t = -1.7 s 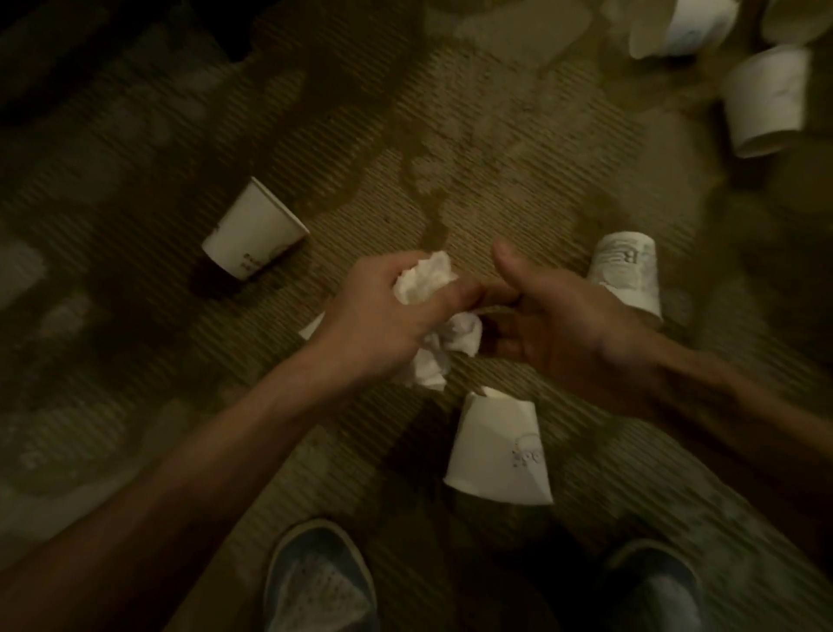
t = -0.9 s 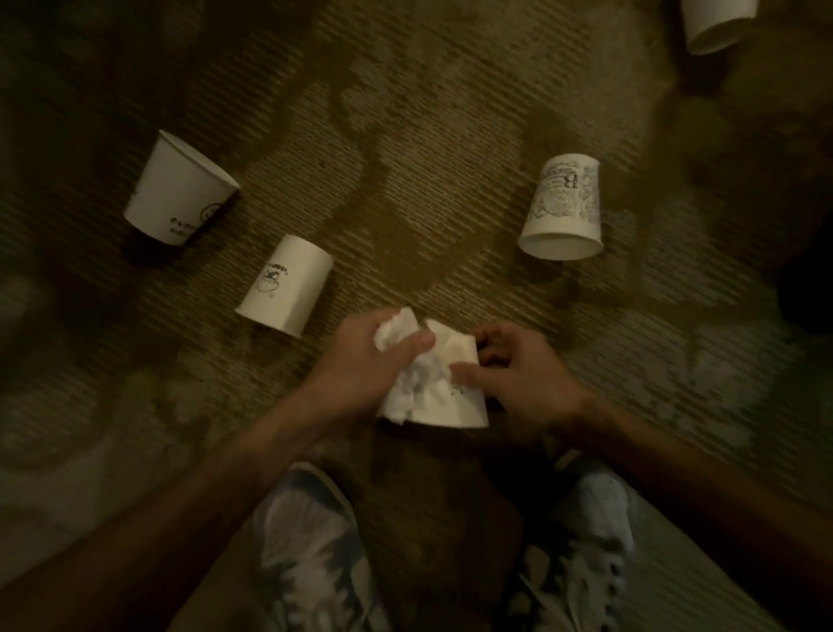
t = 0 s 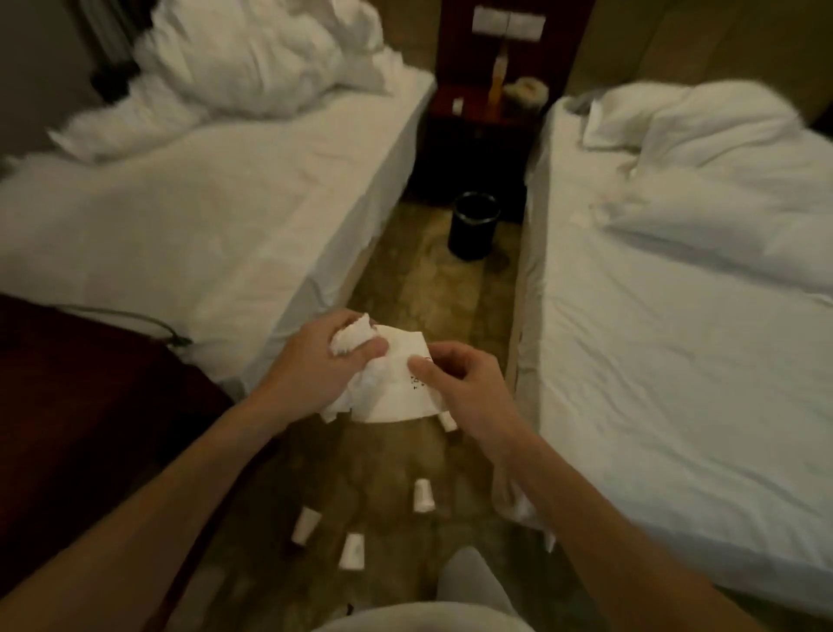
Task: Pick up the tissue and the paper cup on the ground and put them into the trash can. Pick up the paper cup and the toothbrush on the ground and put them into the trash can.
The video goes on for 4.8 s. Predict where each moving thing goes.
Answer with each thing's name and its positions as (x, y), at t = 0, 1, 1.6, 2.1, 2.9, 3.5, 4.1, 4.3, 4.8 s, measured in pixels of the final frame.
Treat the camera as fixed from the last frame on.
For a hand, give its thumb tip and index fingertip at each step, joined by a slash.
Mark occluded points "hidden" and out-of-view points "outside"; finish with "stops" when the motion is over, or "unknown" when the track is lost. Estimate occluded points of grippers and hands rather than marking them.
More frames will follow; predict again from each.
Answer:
crumpled white tissue wad: (354, 365) (444, 105) (446, 121) (470, 120) (475, 191) (471, 225) (477, 225) (477, 225) hidden
flattened white paper cup: (398, 375) (485, 58) (458, 62) (493, 80) (479, 168) (467, 208) hidden hidden hidden
left hand: (384, 336)/(375, 324) (473, 51)/(465, 49) (447, 57)/(454, 61) (476, 72)/(481, 73) (485, 164)/(484, 165) (472, 207)/(471, 213) (497, 186)/(491, 181) (484, 216)/(479, 210) (409, 313)/(408, 318)
right hand: (411, 361)/(410, 349) (461, 82)/(480, 61) (437, 57)/(465, 63) (483, 78)/(494, 89) (487, 165)/(487, 177) (479, 201)/(474, 210) (483, 198)/(478, 199) (458, 233)/(456, 233) (396, 324)/(397, 326)

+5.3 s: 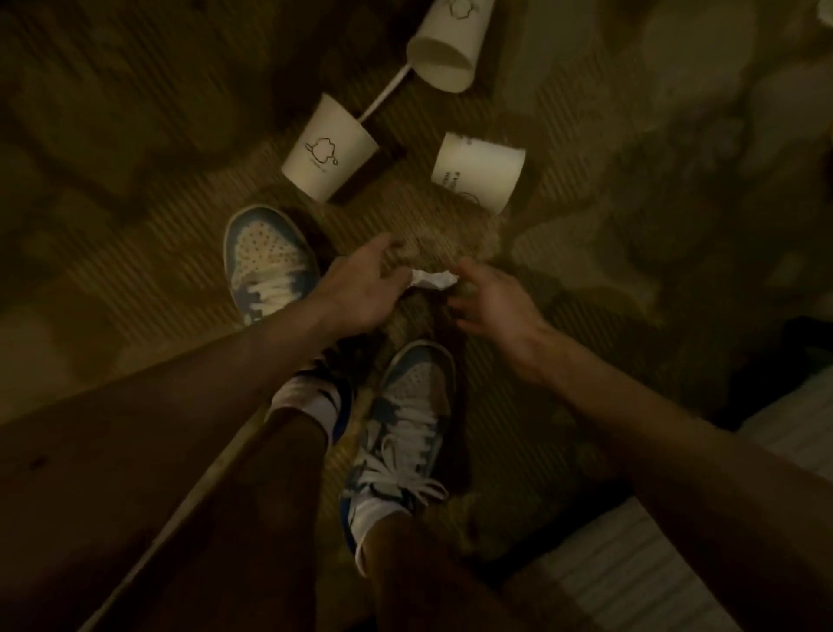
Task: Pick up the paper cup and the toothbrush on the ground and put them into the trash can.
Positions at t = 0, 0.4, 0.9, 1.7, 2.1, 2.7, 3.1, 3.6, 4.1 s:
small tissue scrap: (432, 279) (426, 277) (379, 233) hidden hidden hidden hidden hidden hidden
paper cup with smiley and text: (479, 171) (479, 171) (479, 171) (340, 144) (295, 216) (300, 263) (277, 263) (176, 238) hidden
paper cup with cartoon outline: (327, 149) (327, 149) (327, 149) (331, 147) (334, 146) (349, 166) (337, 172) (292, 110) hidden
white toothbrush: (385, 91) (385, 91) (385, 91) (385, 91) (385, 91) (385, 91) (384, 100) outside hidden
left hand: (409, 259)/(402, 236) (416, 235)/(419, 261) (401, 207)/(413, 222) (311, 84)/(302, 94) (279, 119)/(278, 127) (342, 157)/(327, 167) (328, 167)/(312, 182) (265, 94)/(252, 107) unknown
right hand: (459, 260)/(441, 275) (460, 241)/(437, 262) (504, 195)/(498, 210) (364, 139)/(350, 173) (356, 142)/(355, 168) (389, 159)/(371, 192) (371, 84)/(358, 103) (389, 131)/(365, 158) unknown

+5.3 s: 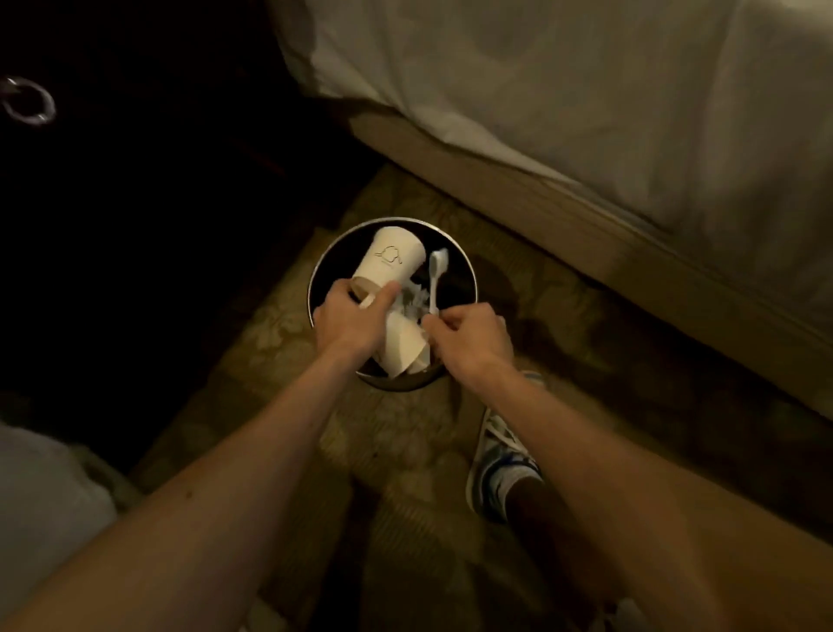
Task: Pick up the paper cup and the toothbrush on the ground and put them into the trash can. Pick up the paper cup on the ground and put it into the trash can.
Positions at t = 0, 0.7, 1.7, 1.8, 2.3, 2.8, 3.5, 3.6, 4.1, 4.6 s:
white toothbrush: (435, 284) (489, 348) hidden hidden hidden hidden hidden hidden hidden hidden
left hand: (392, 281)/(363, 288) (499, 289)/(463, 338) outside outside outside outside outside outside outside outside
right hand: (425, 311)/(423, 336) (591, 412)/(613, 429) outside outside outside outside outside outside outside outside

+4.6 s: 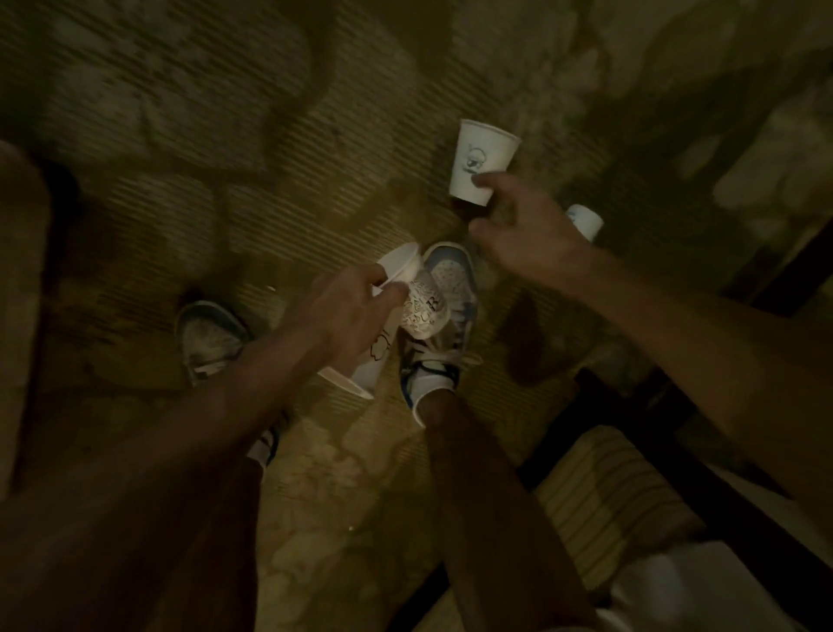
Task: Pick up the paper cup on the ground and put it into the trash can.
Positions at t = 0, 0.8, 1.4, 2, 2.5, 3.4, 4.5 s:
paper cup with cartoon outline: (364, 354) (374, 365) hidden hidden hidden outside outside
doodle-patterned paper cup: (416, 292) (432, 311) hidden hidden hidden outside outside
paper cup with small dark logo: (482, 162) (475, 252) hidden hidden hidden hidden outside
left hand: (405, 278)/(393, 302) (431, 297)/(412, 310) unknown
right hand: (471, 221)/(474, 175) (490, 250)/(492, 237) unknown

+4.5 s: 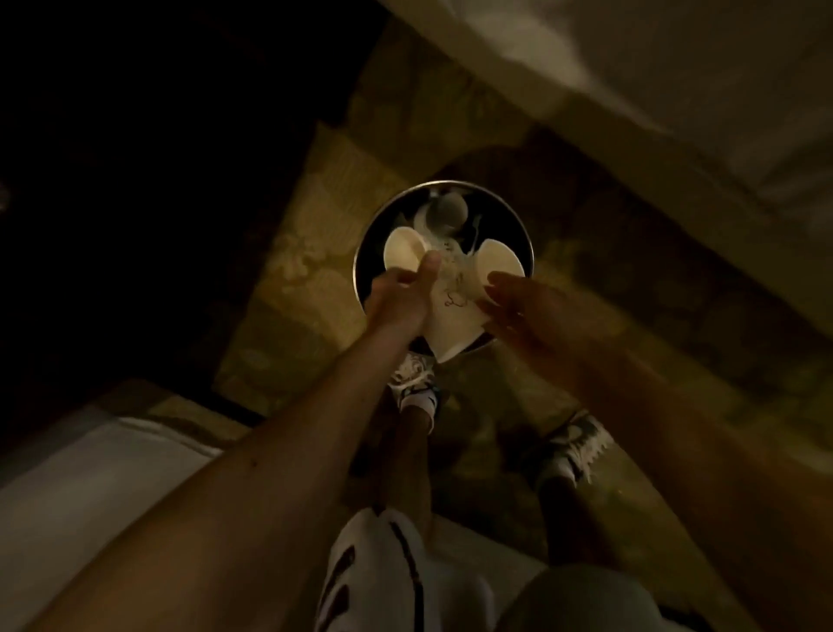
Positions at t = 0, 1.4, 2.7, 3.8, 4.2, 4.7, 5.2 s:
paper cup with smiley and text: (796, 604) (796, 604) (796, 604) (796, 604) (798, 602) outside outside

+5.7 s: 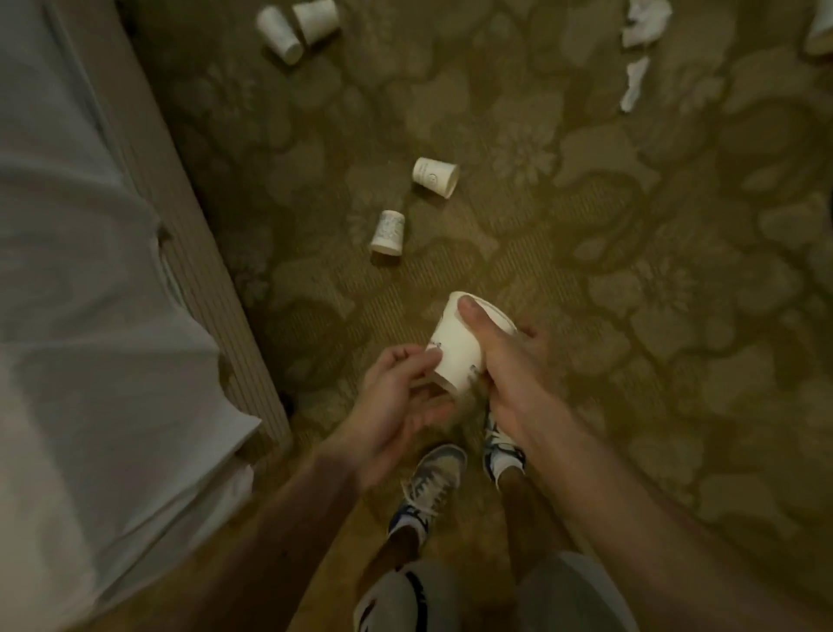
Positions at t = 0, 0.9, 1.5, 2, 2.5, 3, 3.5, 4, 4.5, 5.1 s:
paper cup with smiley and text: (466, 341) (467, 252) (439, 199) (446, 188) (469, 145) hidden hidden hidden hidden hidden
doodle-patterned paper cup: (388, 232) (388, 232) (386, 221) (393, 163) (424, 158) hidden hidden hidden hidden hidden
paper cup with smiley and text: (436, 177) (436, 177) (436, 177) (436, 177) (446, 154) outside hidden hidden hidden hidden
left hand: (445, 353)/(439, 353) (400, 239)/(380, 234) (396, 212)/(388, 227) (397, 154)/(402, 172) (428, 149)/(434, 163) unknown
right hand: (455, 301)/(501, 316) (441, 239)/(461, 243) (419, 183)/(429, 201) (425, 174)/(432, 181) (453, 133)/(448, 145) unknown

